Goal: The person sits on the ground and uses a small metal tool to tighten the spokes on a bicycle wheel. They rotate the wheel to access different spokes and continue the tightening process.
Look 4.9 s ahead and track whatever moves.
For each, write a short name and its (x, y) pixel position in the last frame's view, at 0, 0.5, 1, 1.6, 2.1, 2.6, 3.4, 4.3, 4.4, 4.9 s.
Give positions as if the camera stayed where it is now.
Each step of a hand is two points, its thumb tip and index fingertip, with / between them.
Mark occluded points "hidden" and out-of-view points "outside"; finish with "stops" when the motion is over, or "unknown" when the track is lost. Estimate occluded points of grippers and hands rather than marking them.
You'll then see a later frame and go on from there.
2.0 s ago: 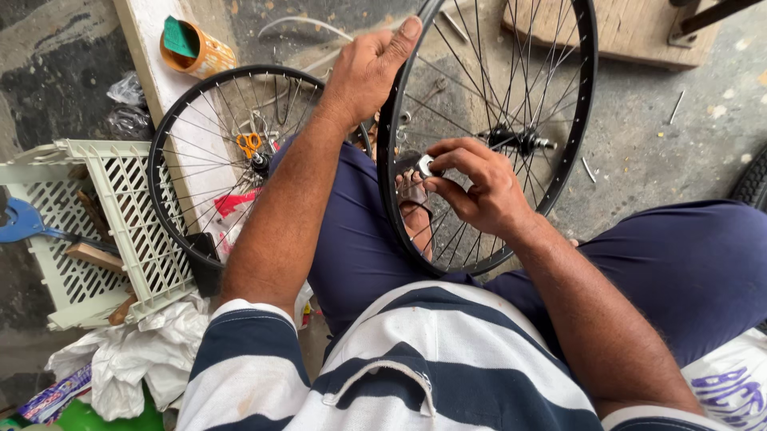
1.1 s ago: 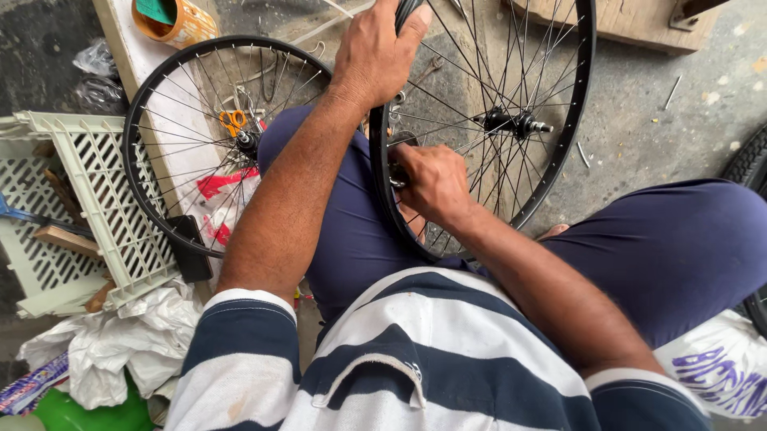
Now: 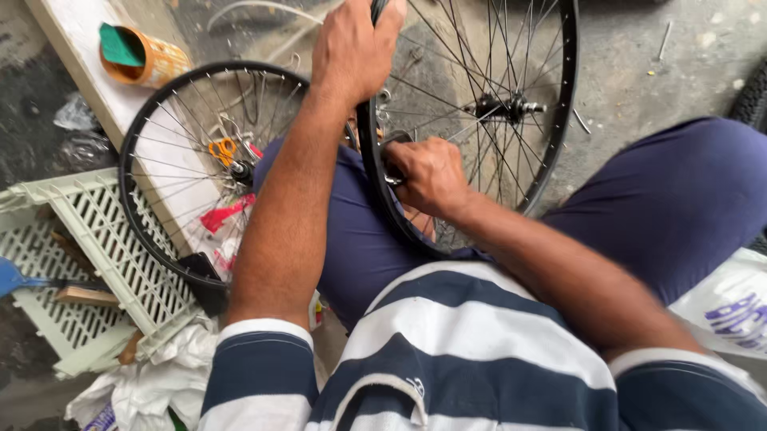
left hand: (394, 7)/(375, 11) (381, 28)/(383, 18) (373, 29)/(388, 18) (378, 31)/(381, 30) (382, 21)/(376, 28) (375, 24)/(383, 20) (388, 25)/(387, 18) outside/(389, 2) (407, 0)/outside (371, 37)/(360, 4)
right hand: (400, 172)/(394, 159) (399, 185)/(398, 171) (379, 169)/(384, 163) (391, 184)/(377, 161) (391, 179)/(393, 150) (396, 183)/(398, 170) (391, 186)/(392, 169) (394, 188)/(391, 175) (408, 196)/(401, 185) (382, 170)/(385, 170)

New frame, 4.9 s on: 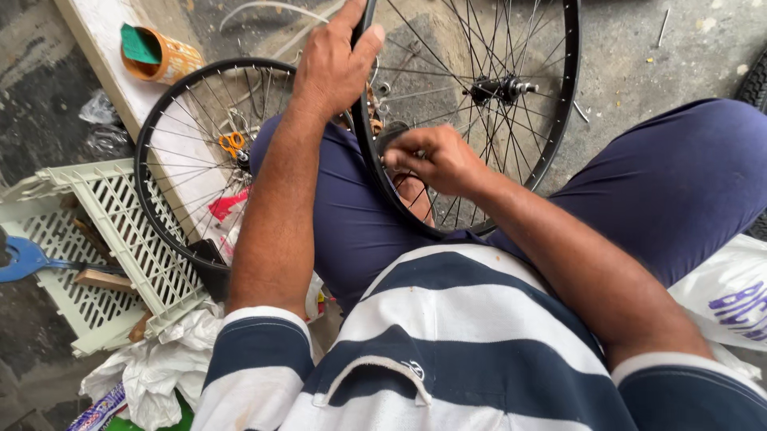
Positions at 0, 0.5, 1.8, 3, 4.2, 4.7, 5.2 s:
black spoked bicycle wheel: (485, 87) (486, 90) (482, 94) stops
small metal spoke wrench: (389, 162) (390, 168) (390, 167) (390, 167) (398, 158) (379, 148) (382, 150)
left hand: (381, 29)/outside (383, 28)/(373, 4) (382, 29)/(367, 38) (382, 31)/(371, 45) (371, 30)/outside (348, 39)/(367, 28) (373, 24)/(362, 45)
right hand: (390, 162)/(394, 162) (398, 182)/(386, 163) (397, 183)/(383, 155) (385, 168)/(396, 160) (407, 173)/(399, 157) (383, 154)/(387, 141) (383, 160)/(380, 135)

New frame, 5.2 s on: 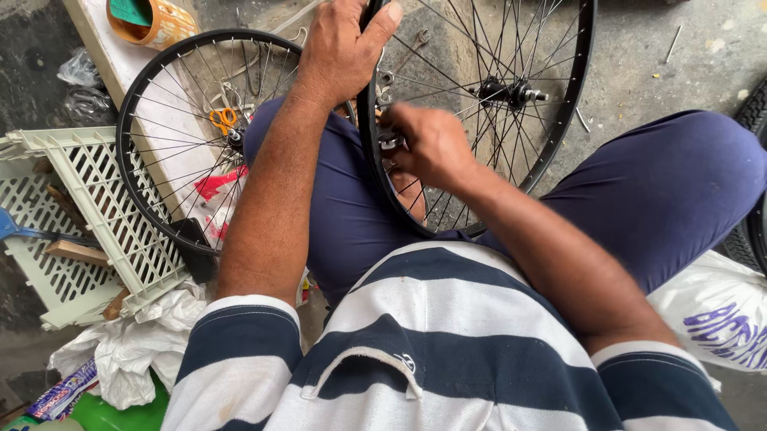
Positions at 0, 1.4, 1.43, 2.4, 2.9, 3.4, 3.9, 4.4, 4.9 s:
small metal spoke wrench: (389, 139) (389, 146) (390, 145) (391, 127) (407, 129) (393, 153) (404, 171) (383, 139) (386, 143)
left hand: (396, 6)/(380, 28) (398, 7)/(386, 23) (399, 7)/(384, 24) outside outside/(378, 14) (388, 5)/outside outside (386, 2)/outside (386, 2)/outside
right hand: (390, 149)/(389, 123) (395, 152)/(399, 139) (395, 154)/(402, 136) (395, 121)/(391, 118) (410, 140)/(409, 127) (397, 171)/(387, 149) (409, 186)/(406, 171) (382, 144)/(380, 139) (393, 156)/(392, 152)

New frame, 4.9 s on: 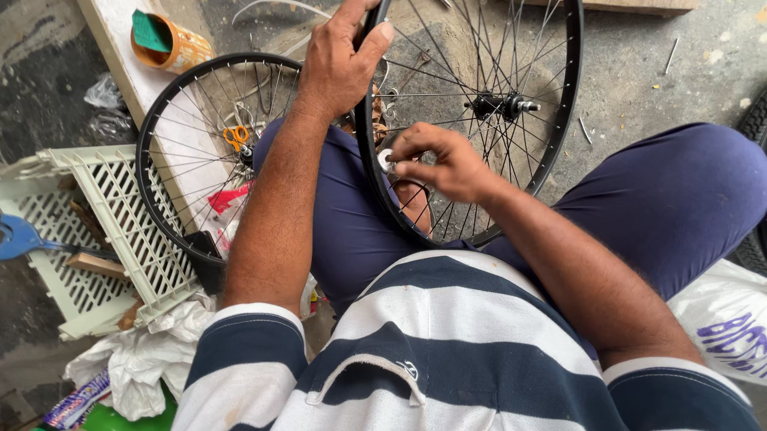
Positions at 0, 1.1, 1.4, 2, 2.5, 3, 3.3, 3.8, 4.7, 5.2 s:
left hand: (386, 29)/(383, 9) (389, 28)/(378, 41) (392, 27)/(377, 40) (391, 20)/outside (391, 28)/outside (387, 41)/(363, 71) (386, 44)/(371, 10) stops
right hand: (395, 172)/(394, 167) (398, 175)/(382, 152) (390, 171)/(382, 153) (387, 165)/(370, 138) (408, 188)/(401, 174) (382, 156)/(378, 151) (387, 179)/(379, 136) (392, 169)/(398, 156) (392, 170)/(385, 148) (381, 177)/(373, 141)

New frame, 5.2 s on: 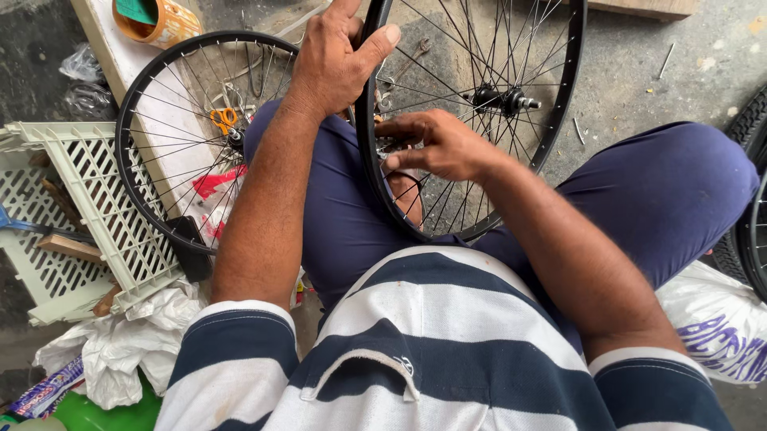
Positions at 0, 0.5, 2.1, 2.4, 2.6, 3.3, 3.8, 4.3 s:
left hand: (394, 30)/outside (398, 36)/(384, 3) outside outside (395, 23)/outside (389, 34)/outside stops
right hand: (383, 169)/(376, 131) (390, 165)/(398, 147) (389, 161)/(383, 131) (394, 157)/(392, 145) (409, 172)/(408, 157) (390, 168)/(383, 138) (387, 172)/(377, 143) (389, 169)/(401, 150)

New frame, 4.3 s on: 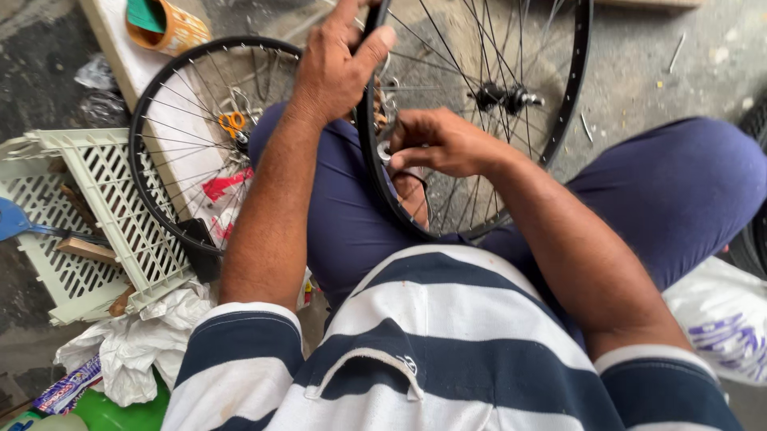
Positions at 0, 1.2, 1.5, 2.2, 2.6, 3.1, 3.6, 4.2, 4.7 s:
small metal spoke wrench: (386, 152) (388, 161) (390, 161) (394, 162) (397, 166) (394, 167) (401, 177) (386, 149) (390, 152)
left hand: (389, 34)/outside (395, 40)/outside (396, 37)/outside (393, 28)/(385, 9) (394, 29)/(383, 8) outside (396, 33)/outside (393, 26)/outside (391, 27)/outside
right hand: (393, 170)/(404, 151) (394, 169)/(380, 148) (389, 160)/(389, 150) (393, 180)/(396, 158) (404, 181)/(388, 155) (394, 175)/(391, 161) (405, 188)/(404, 181) (391, 159)/(393, 145) (388, 166)/(376, 130)

